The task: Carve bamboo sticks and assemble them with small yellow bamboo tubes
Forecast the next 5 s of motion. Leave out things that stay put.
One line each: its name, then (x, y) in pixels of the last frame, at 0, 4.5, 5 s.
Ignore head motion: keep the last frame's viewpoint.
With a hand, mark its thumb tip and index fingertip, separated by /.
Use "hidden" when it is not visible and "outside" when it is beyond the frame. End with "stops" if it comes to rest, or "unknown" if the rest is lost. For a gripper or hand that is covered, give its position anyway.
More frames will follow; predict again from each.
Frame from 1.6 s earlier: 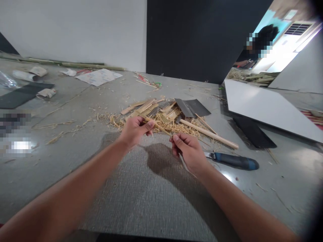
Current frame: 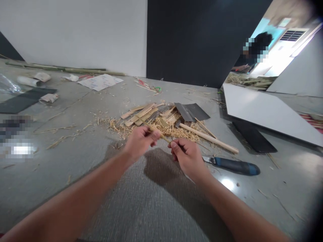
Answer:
thin bamboo stick: (154, 131) (148, 133) (145, 131)
small yellow-backed sandpaper piece: (153, 130) (159, 137) (157, 134)
left hand: (160, 131)/(158, 137) (164, 137)/(163, 139) (156, 129)/(160, 131)

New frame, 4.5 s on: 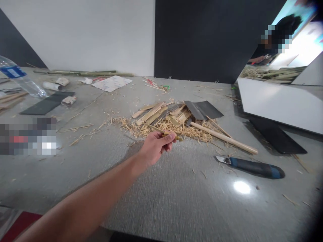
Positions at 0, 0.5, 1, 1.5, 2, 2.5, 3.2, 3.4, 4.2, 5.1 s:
thin bamboo stick: (160, 131) (157, 130) (160, 131) (165, 135) (185, 137) (187, 139) (184, 140) (182, 135) (186, 140) (184, 142)
small yellow-backed sandpaper piece: (172, 135) (170, 132) (174, 134) (189, 140) (201, 135) (202, 137) (202, 139) (198, 135) (199, 139) (198, 140)
left hand: (176, 135)/(176, 137) (168, 127)/(172, 129) (174, 133)/(169, 132) (180, 136)/(179, 139) (189, 141)/(191, 144) (193, 141)/(191, 151) (192, 142)/(184, 153) (188, 136)/(186, 143) (190, 142)/(179, 150) (194, 144)/(193, 139)

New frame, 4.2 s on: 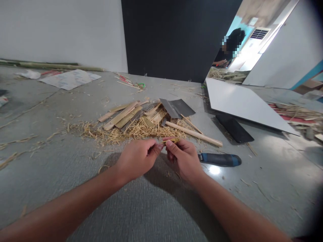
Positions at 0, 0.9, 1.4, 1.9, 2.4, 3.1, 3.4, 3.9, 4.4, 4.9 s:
thin bamboo stick: (157, 144) (156, 147) (159, 145) (160, 144) (161, 148) (159, 145) (158, 146) (122, 119) (159, 143) (159, 143)
small yellow-backed sandpaper piece: (170, 142) (169, 143) (176, 138) (179, 136) (177, 138) (175, 138) (171, 142) (164, 148) (176, 137) (176, 137)
left hand: (162, 146)/(151, 156) (165, 148)/(165, 142) (163, 147)/(162, 152) (161, 148)/(159, 150) (162, 151)/(156, 163) (157, 148)/(157, 148) (163, 147)/(166, 139) (127, 110)/(134, 122) (158, 147)/(164, 146) (153, 148)/(154, 152)
right hand: (167, 141)/(163, 140) (163, 144)/(168, 154) (173, 138)/(169, 139) (177, 134)/(174, 135) (175, 137)/(172, 139) (173, 136)/(171, 138) (166, 144)/(165, 151) (161, 151)/(164, 161) (178, 133)/(176, 134) (174, 136)/(174, 136)

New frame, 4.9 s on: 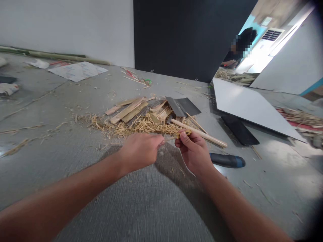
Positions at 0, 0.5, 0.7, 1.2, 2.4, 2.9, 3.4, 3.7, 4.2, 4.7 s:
thin bamboo stick: (166, 139) (166, 141) (166, 140) (166, 142) (167, 147) (170, 140) (169, 148) (169, 141) (168, 143) (168, 141)
left hand: (159, 144)/(160, 148) (165, 143)/(159, 153) (161, 142)/(162, 142) (162, 143)/(160, 149) (167, 144)/(163, 158) (163, 142)/(162, 142) (168, 147)/(163, 158) (165, 142)/(160, 150) (163, 145)/(162, 154) (164, 142)/(159, 148)
right hand: (182, 133)/(181, 133) (181, 133)/(181, 134) (181, 133)/(181, 135) (180, 133)/(180, 136) (181, 136)/(180, 137) (181, 133)/(183, 140) (181, 136)/(180, 138) (182, 134)/(181, 138) (181, 136)/(179, 140) (180, 134)/(180, 141)

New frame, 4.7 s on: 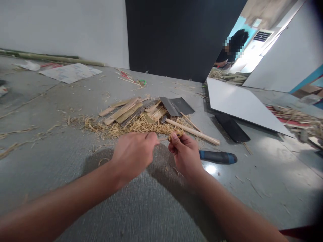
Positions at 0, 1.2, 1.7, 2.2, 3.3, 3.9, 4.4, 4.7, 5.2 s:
thin bamboo stick: (161, 141) (162, 139) (161, 147) (161, 141) (162, 141) (160, 148) (161, 140) (165, 140) (164, 138)
left hand: (156, 142)/(152, 147) (153, 143)/(153, 147) (162, 144)/(159, 155) (157, 144)/(155, 146) (155, 143)/(155, 145) (162, 146)/(158, 154) (158, 142)/(156, 146) (163, 141)/(162, 145) (162, 138)/(159, 152)

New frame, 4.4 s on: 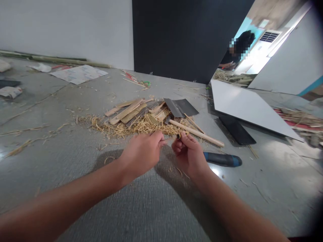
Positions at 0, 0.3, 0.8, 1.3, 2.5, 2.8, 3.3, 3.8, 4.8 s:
thin bamboo stick: (166, 140) (169, 140) (168, 138) (161, 137) (159, 142) (158, 142) (161, 151) (145, 140) (147, 149)
small yellow-backed sandpaper piece: (181, 136) (181, 140) (181, 140) (179, 138) (173, 143) (172, 142) (170, 145) (162, 143) (157, 147)
left hand: (163, 142)/(160, 146) (168, 141)/(166, 145) (167, 138)/(164, 151) (167, 136)/(166, 143) (176, 148)/(179, 146) (177, 147)/(172, 159) (163, 148)/(174, 143) (158, 146)/(158, 141) (140, 147)/(156, 142)
right hand: (181, 132)/(182, 138) (181, 136)/(179, 136) (178, 138)/(178, 137) (179, 136)/(175, 128) (172, 145)/(169, 145) (173, 145)/(169, 145) (172, 137)/(169, 136) (164, 143)/(163, 138) (162, 148)/(160, 142)

